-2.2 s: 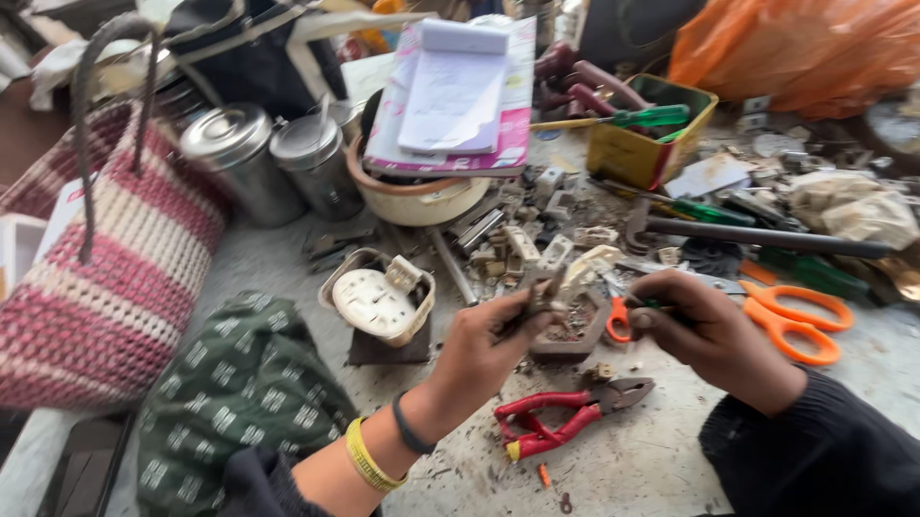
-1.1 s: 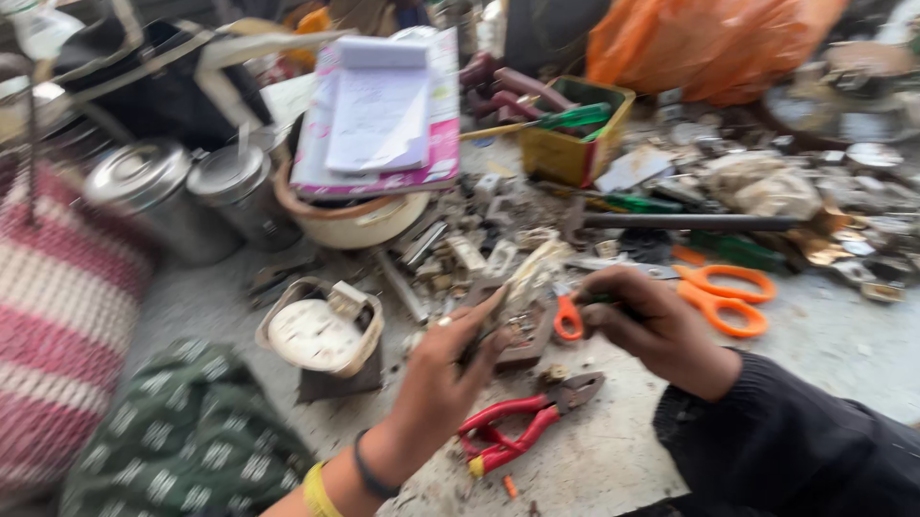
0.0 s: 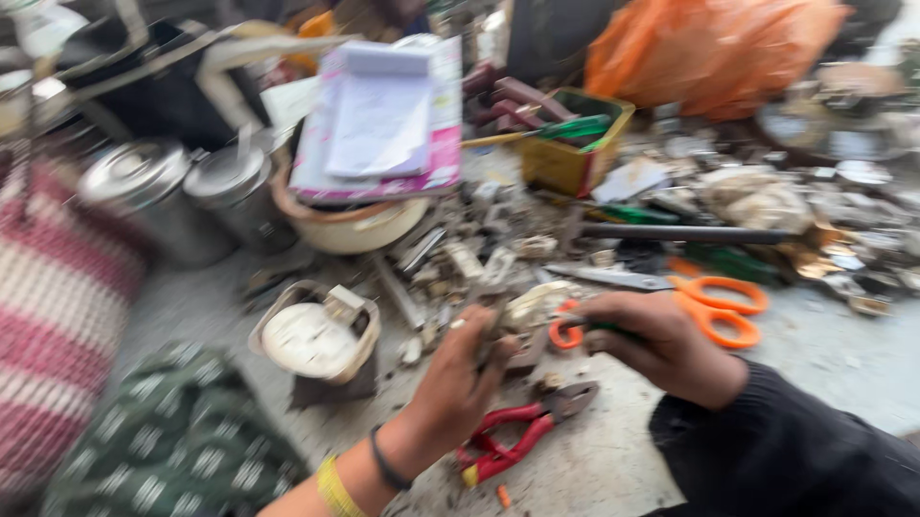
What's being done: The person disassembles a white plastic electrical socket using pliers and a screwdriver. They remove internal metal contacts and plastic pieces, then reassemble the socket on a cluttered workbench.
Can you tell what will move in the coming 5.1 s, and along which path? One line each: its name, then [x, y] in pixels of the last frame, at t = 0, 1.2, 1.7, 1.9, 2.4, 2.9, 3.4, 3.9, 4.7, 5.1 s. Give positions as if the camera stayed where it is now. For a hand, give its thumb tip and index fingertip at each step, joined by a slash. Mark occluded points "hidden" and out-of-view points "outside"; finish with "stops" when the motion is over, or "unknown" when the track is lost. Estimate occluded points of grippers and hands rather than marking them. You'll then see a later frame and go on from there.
white plastic socket piece: [540, 300] [526, 291] [529, 294] [531, 297] [542, 295] [542, 300] [538, 293] [523, 289] [529, 300] [532, 298]
silver needle-nose pliers: [493, 325] [511, 336] [506, 333] [508, 336] [508, 338] [510, 342] [510, 341] [501, 324] [510, 321] [504, 312]
small green-handled screwdriver: [601, 326] [567, 335] [566, 348] [571, 347] [590, 338] [602, 333] [591, 315] [564, 329] [558, 350] [565, 372]
left hand: [510, 344]/[505, 328] [543, 357]/[549, 353] [532, 354]/[530, 350] [536, 356]/[527, 356] [512, 372]/[504, 348] [493, 381]/[492, 354] [504, 386]/[499, 361] [520, 381]/[501, 374] [505, 348]/[491, 337] [490, 340]/[481, 313]
right hand: [591, 343]/[575, 316] [566, 351]/[551, 329] [567, 369]/[546, 340] [570, 368]/[548, 346] [575, 357]/[562, 333] [586, 349]/[572, 316] [576, 331]/[580, 315] [542, 335]/[542, 337] [549, 354]/[545, 367] [560, 344]/[557, 371]

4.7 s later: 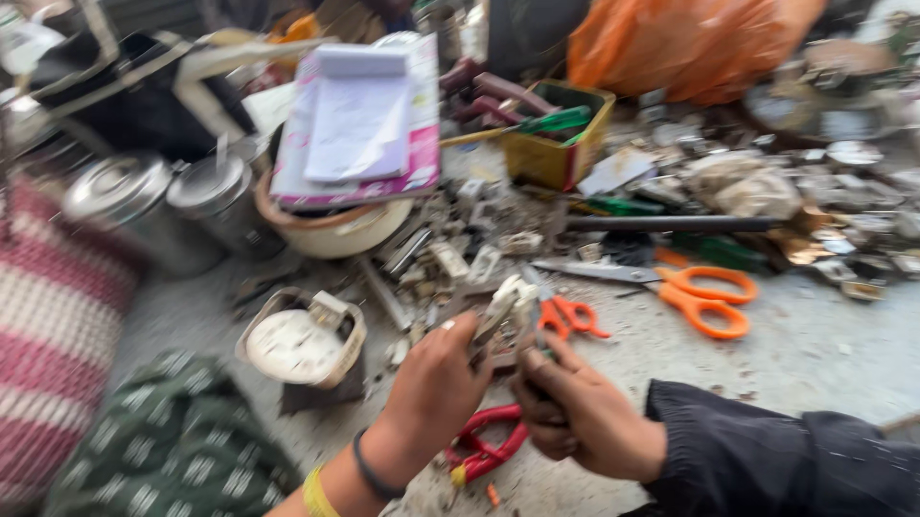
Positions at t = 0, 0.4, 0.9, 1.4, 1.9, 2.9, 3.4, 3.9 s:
white plastic socket piece: [513, 299] [516, 296] [498, 297] [482, 267] [494, 279] [521, 307] [518, 321] [526, 322]
silver needle-nose pliers: [489, 323] [483, 314] [462, 297] [449, 295] [417, 329] stops
small green-handled screwdriver: [542, 349] [549, 371] [541, 384] [557, 288] [545, 306] hidden hidden [584, 307]
left hand: [491, 348]/[476, 338] [477, 340]/[466, 314] [462, 310]/[455, 304] [462, 311]/[444, 286] [459, 282]/[466, 273] [500, 319]/[519, 282] [517, 342]/[528, 304] [524, 343]/[528, 299]
right hand: [533, 353]/[529, 366] [543, 343]/[541, 370] [541, 360]/[535, 389] [543, 298]/[531, 292] [534, 325]/[526, 297] [545, 321]/[531, 288] [552, 324]/[544, 307] [562, 323]/[553, 308]

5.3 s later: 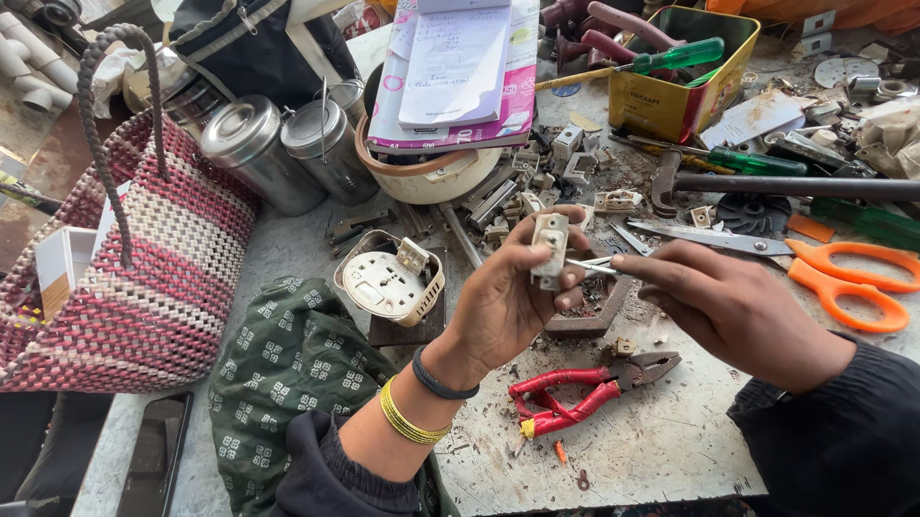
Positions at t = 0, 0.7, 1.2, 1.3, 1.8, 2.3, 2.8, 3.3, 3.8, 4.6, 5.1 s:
white plastic socket piece: [549, 250] [558, 292] [583, 313] [584, 321] [577, 312] [571, 304] [568, 264] [572, 282] [575, 298] [561, 227] [566, 250]
small green-handled screwdriver: [621, 270] [615, 311] [631, 322] [635, 322] [629, 315] [636, 321] [642, 298] [638, 315] [681, 296] [738, 271] [738, 271]
left hand: [536, 245]/[578, 216] [561, 263]/[596, 280] [590, 279]/[613, 309] [596, 281]/[620, 311] [590, 274]/[606, 291] [572, 257]/[609, 280] [564, 260]/[596, 257] [606, 290]/[615, 275] [578, 267]/[619, 275] [556, 238]/[562, 202] [549, 262]/[561, 233]
right hand: [648, 310]/[613, 258] [653, 338]/[611, 299] [656, 346]/[625, 318] [661, 344]/[632, 318] [660, 334]/[632, 307] [655, 334]/[631, 313] [665, 314]/[639, 286] [656, 337]/[627, 301] [640, 339]/[637, 317] [634, 337]/[627, 313] [640, 348]/[629, 325]

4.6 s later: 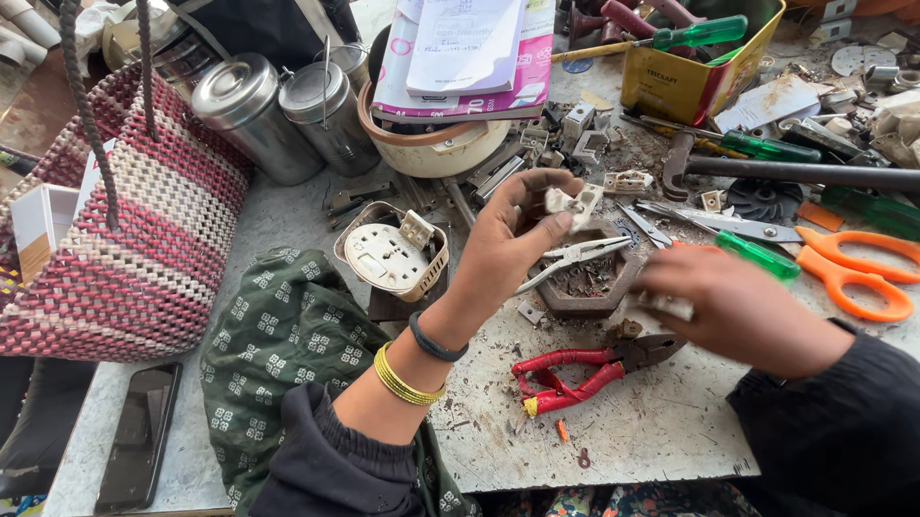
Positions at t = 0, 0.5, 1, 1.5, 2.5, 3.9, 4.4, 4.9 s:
white plastic socket piece: [572, 205] [572, 230] [599, 263] [607, 257] [660, 274] [604, 254] [596, 250] [597, 244]
claw hammer: [782, 171] [782, 171] [782, 171] [782, 171] [782, 171] [782, 171] [782, 171] [764, 165]
left hand: [567, 216]/[574, 180] [555, 241]/[569, 212] [579, 274]/[594, 240] [590, 270]/[603, 237] [620, 308]/[638, 286] [592, 274]/[599, 234] [585, 278]/[591, 235] [596, 265]/[572, 203]
right hand: [637, 320]/[631, 296] [643, 330]/[633, 308] [734, 249]/[731, 232] [650, 284]/[638, 243] [664, 317]/[677, 276] [674, 276]/[668, 227] [754, 221]/[769, 194] [776, 176]/[793, 162]

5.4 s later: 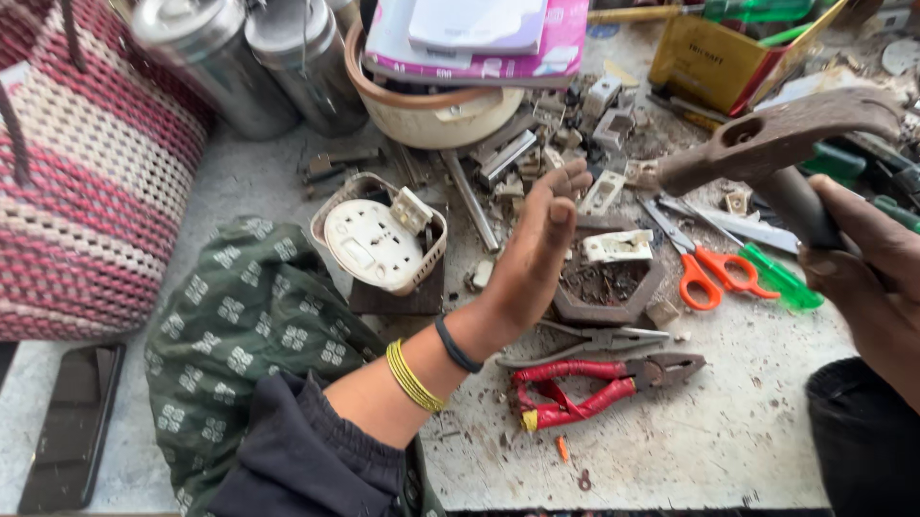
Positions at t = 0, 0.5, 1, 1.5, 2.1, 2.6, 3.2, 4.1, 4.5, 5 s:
white plastic socket piece: [618, 246] [618, 246] [618, 246] [629, 242] [654, 304] [645, 327] [644, 354] [677, 346] [688, 362] [785, 240]
silver needle-nose pliers: [598, 340] [598, 340] [598, 340] [598, 340] [582, 333] [569, 325] [593, 352] [591, 317] [605, 330] [619, 257]
claw hammer: [798, 194] [743, 227] [754, 205] [783, 223] stops
left hand: [557, 210]/[576, 163] [553, 208]/[582, 170] [590, 223]/[600, 182] [623, 267]/[630, 225] [522, 343]/[507, 327] [547, 340]/[537, 305] [588, 394]/[559, 351] [593, 333]/[564, 325] [616, 354]/[601, 357] [588, 291]/[574, 311]
right hand: [777, 266]/[756, 212] [729, 283]/[718, 212] [779, 260]/[783, 192] [704, 277]/[699, 221] [667, 322]/[647, 276] [658, 337]/[634, 302] [654, 367]/[626, 332] [682, 356]/[644, 324] [690, 360]/[660, 336] [768, 261]/[755, 206]

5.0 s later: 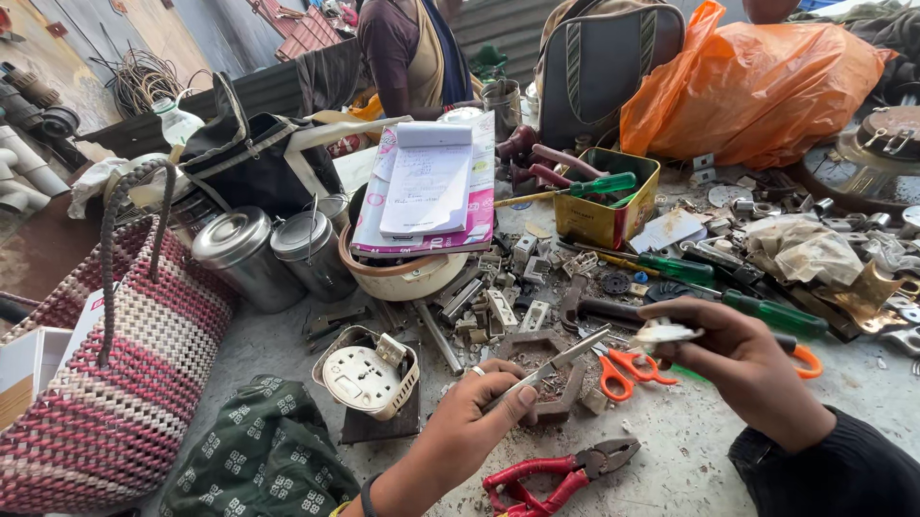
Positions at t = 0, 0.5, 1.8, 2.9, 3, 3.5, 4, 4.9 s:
white plastic socket piece: [667, 332] [634, 344] [638, 345] [629, 365] [630, 365] [629, 364] [603, 349] [574, 367]
silver needle-nose pliers: [553, 365] [562, 375] [564, 366] [563, 375] [563, 375] [563, 373] [539, 366] [526, 384]
claw hammer: [625, 312] [625, 312] [625, 312] [625, 312] [625, 312] [625, 312] [625, 312] [646, 318]
left hand: [531, 396]/[529, 418] [542, 405]/[536, 424] [546, 400]/[527, 411] [551, 404]/[528, 360] [552, 405]/[529, 364] [549, 405]/[525, 370] [527, 393]/[506, 375] [510, 398]/[477, 405]
right hand: [669, 351]/[648, 310] [639, 357]/[618, 334] [640, 361]/[620, 333] [628, 384]/[608, 352] [628, 383]/[608, 351] [629, 381]/[610, 349] [626, 374]/[607, 328] [645, 328]/[638, 296]

